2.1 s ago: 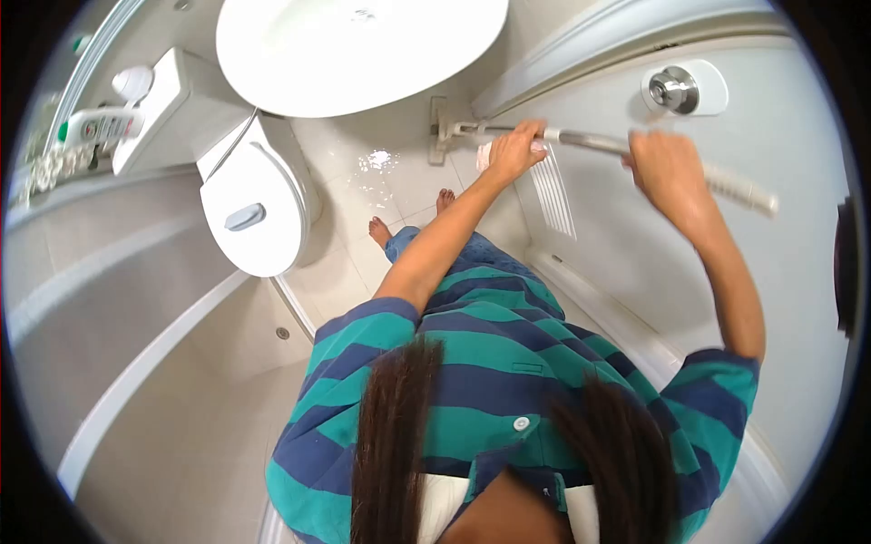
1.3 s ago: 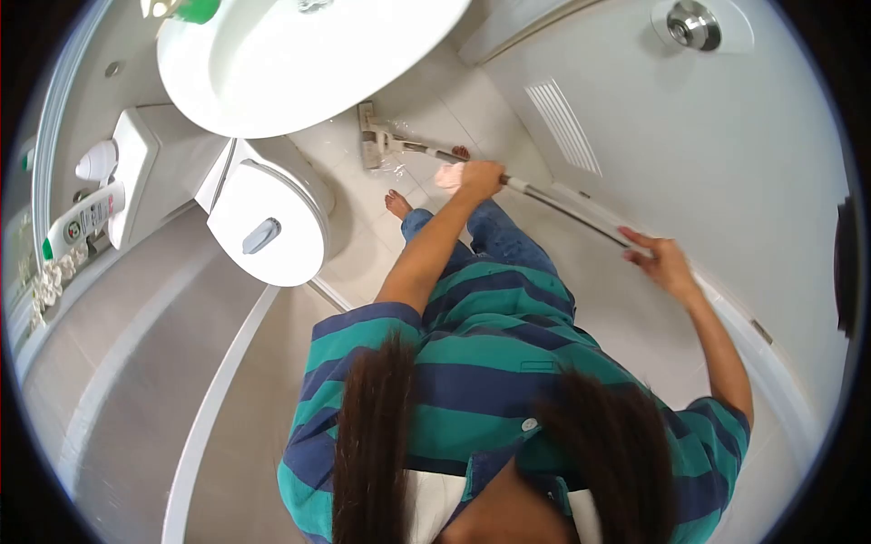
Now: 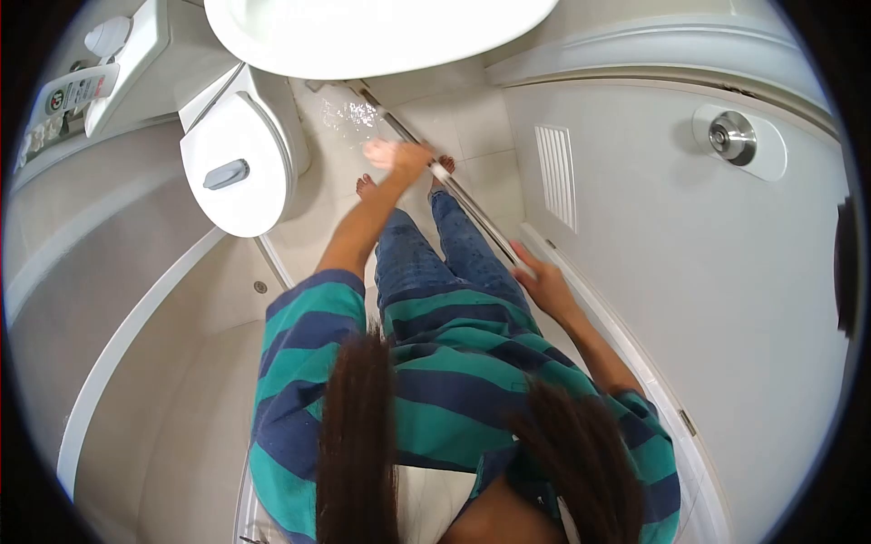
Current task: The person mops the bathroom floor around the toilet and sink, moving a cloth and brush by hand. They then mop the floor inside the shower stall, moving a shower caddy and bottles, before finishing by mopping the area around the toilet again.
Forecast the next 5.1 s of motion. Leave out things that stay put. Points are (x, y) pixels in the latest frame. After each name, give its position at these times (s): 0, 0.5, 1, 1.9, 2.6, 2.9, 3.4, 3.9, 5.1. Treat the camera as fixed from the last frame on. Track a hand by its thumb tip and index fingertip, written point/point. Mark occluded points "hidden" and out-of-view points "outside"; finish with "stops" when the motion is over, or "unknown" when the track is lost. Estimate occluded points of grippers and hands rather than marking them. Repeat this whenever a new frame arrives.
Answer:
sponge mop with metal handle: (435, 169) (493, 199) (541, 199) (584, 216) (497, 154) (410, 142) (505, 219) (390, 175) (391, 230)
pink cloth: (380, 152) (495, 216) (484, 185) (523, 174) (422, 136) (339, 140) (488, 232) (340, 214) (345, 220)
left hand: (422, 158)/(422, 152) (527, 249)/(525, 246) (526, 193)/(524, 189) (555, 204)/(556, 202) (462, 145)/(463, 138) (393, 138)/(399, 122) (529, 258)/(527, 252) (383, 201)/(375, 161) (384, 208)/(384, 189)
right hand: (515, 272)/(516, 241) (605, 387)/(609, 361) (627, 322)/(624, 282) (634, 347)/(642, 311) (588, 266)/(574, 224) (471, 232)/(459, 187) (605, 361)/(605, 333) (475, 266)/(465, 237) (466, 343)/(459, 317)

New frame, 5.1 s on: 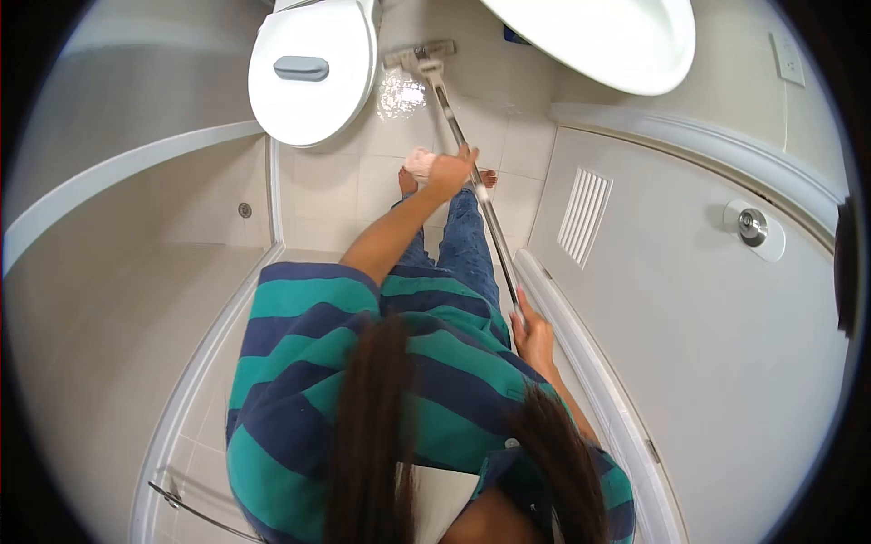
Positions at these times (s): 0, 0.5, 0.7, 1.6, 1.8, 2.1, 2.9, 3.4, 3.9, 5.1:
sponge mop with metal handle: (478, 188) (504, 161) (513, 228) (467, 153) (468, 108) (483, 125) (486, 198) (517, 174) (557, 240) (511, 167)
pink cloth: (419, 163) (438, 159) (468, 176) (419, 123) (393, 129) (411, 135) (444, 164) (463, 181) (506, 218) (443, 187)
left hand: (463, 169)/(472, 152) (476, 173)/(503, 138) (498, 215)/(512, 205) (459, 140)/(466, 133) (432, 130)/(452, 102) (448, 146)/(478, 111) (476, 185)/(481, 179) (499, 183)/(508, 144) (548, 228)/(545, 221) (484, 188)/(493, 143)
right hand: (516, 315)/(524, 287) (561, 292)/(568, 264) (565, 377)/(575, 350) (500, 284)/(511, 258) (496, 219)/(506, 196) (517, 250)/(527, 228) (534, 332)/(546, 308) (564, 271)/(569, 244) (652, 358)/(646, 323) (577, 304)/(578, 259)

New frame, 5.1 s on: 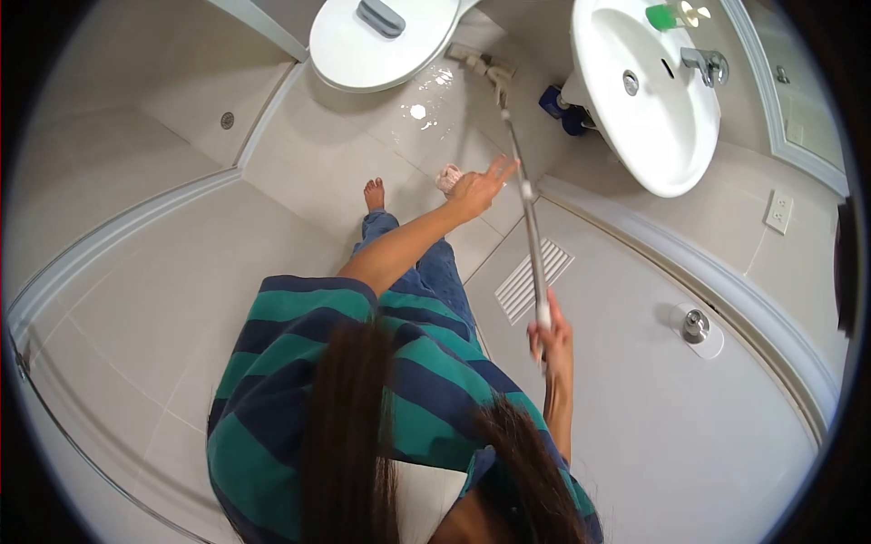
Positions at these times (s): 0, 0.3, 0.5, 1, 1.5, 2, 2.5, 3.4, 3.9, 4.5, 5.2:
sponge mop with metal handle: (525, 188) (503, 283) (511, 275) (557, 212) (558, 292) (552, 290) (541, 180) (557, 320) (539, 176) (543, 287) (569, 185)
pink cloth: (449, 180) (479, 256) (482, 231) (504, 176) (540, 247) (522, 251) (483, 169) (528, 273) (481, 161) (518, 226) (484, 177)
left hand: (484, 200)/(515, 164) (499, 290)/(498, 287) (501, 262)/(499, 258) (536, 197)/(553, 187) (549, 280)/(549, 278) (539, 279)/(540, 278) (511, 186)/(532, 171) (547, 300)/(546, 299) (513, 176)/(532, 160) (533, 254)/(537, 254) (514, 186)/(531, 162)
right hand: (537, 330)/(550, 291) (529, 415)/(540, 387) (537, 383)/(546, 357) (576, 323)/(594, 298) (547, 396)/(555, 382) (549, 384)/(555, 369) (545, 278)/(557, 251) (567, 427)/(574, 403) (543, 271)/(553, 239) (531, 397)/(547, 373) (561, 276)/(571, 246)

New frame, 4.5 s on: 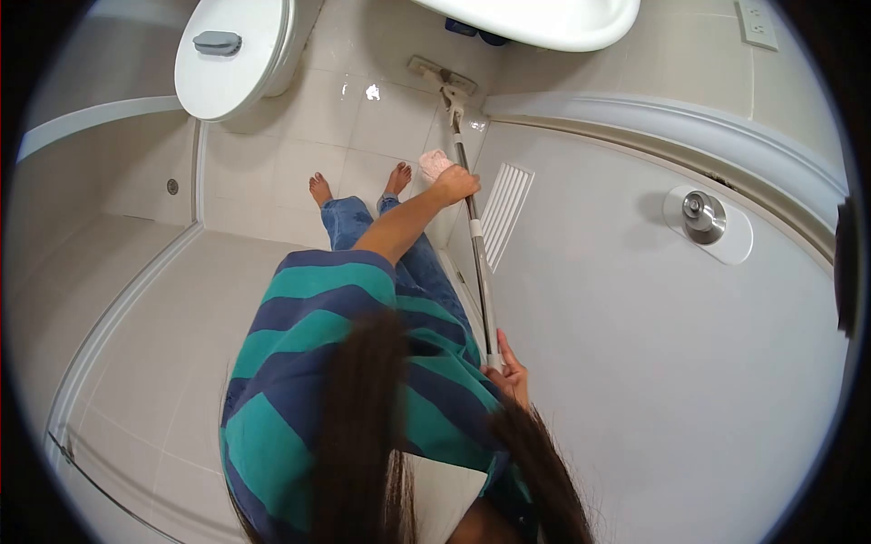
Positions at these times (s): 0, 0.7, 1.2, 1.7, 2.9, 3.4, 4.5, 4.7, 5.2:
sponge mop with metal handle: (475, 224) (430, 94) (484, 248) (460, 216) (439, 238) (392, 79) (374, 180) (355, 168) (330, 129)
pink cloth: (434, 165) (363, 132) (434, 200) (416, 175) (402, 192) (340, 141) (282, 130) (238, 117) (260, 72)
left hand: (465, 188)/(470, 187) (404, 125)/(410, 91) (469, 237)/(466, 229) (449, 201)/(446, 197) (431, 220)/(429, 216) (381, 114)/(365, 100) (253, 108)/(264, 119) (212, 97)/(220, 107) (257, 81)/(259, 66)
right hand: (483, 370)/(501, 333) (472, 207)/(473, 164) (536, 405)/(543, 366) (512, 346)/(520, 317) (488, 386)/(494, 353) (459, 198)/(461, 157) (440, 333)/(437, 294) (398, 296)/(399, 265) (346, 232)/(356, 221)

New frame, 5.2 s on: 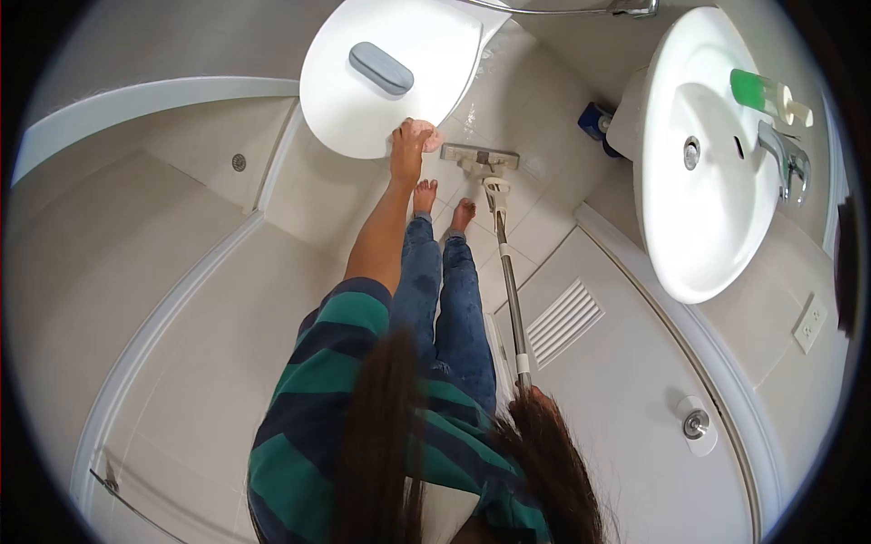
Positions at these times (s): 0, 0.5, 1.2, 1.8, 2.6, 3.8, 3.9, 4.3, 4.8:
sponge mop with metal handle: (510, 286) (521, 298) (521, 297) (529, 351) (540, 316) (397, 273) (405, 296) (258, 292) (198, 177)
pink cloth: (427, 136) (372, 176) (403, 149) (676, 207) (671, 191) hidden hidden hidden hidden
grey-blue scrub brush: (381, 68) (381, 68) (391, 106) (703, 183) (687, 164) hidden hidden hidden hidden
left hand: (420, 145)/(429, 130) (375, 191)/(362, 161) (394, 154)/(401, 134) (688, 213)/(691, 208) (546, 347)/(551, 343) (415, 268)/(414, 268) (422, 292)/(421, 293) (293, 253)/(291, 251) (262, 132)/(265, 132)
right hand: (515, 404)/(517, 389) (530, 401)/(529, 390) (521, 400)/(523, 388) (521, 398)/(521, 384) (578, 421)/(586, 398) (465, 375)/(457, 343) (499, 400)/(490, 366) (266, 364)/(221, 351) (63, 209)/(62, 195)

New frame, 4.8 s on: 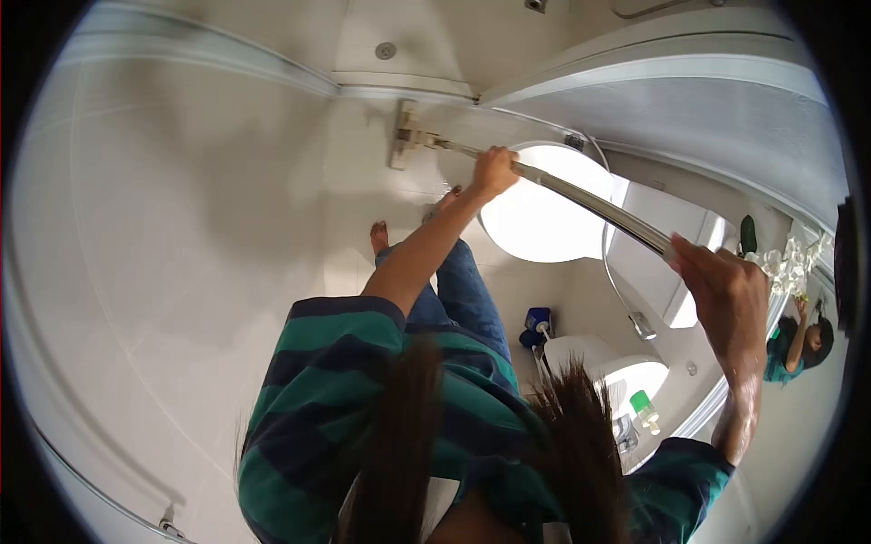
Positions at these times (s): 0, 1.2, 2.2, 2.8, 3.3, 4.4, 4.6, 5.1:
sponge mop with metal handle: (531, 174) (479, 156) (483, 151) (512, 94) (532, 74) (542, 43) (535, 40) (550, 22)
left hand: (519, 166)/(515, 165) (478, 163)/(476, 160) (486, 148)/(473, 148) (517, 107)/(506, 91) (535, 85)/(538, 60) (557, 16)/(548, 2) (558, 5)/(542, 8) outside
right hand: (684, 265)/(688, 242) (443, 339)/(470, 313) (442, 278)/(452, 282) (461, 200)/(458, 222) (433, 106)/(423, 127) (490, 137)/(487, 177) (490, 110)/(488, 147) (488, 63)/(480, 91)

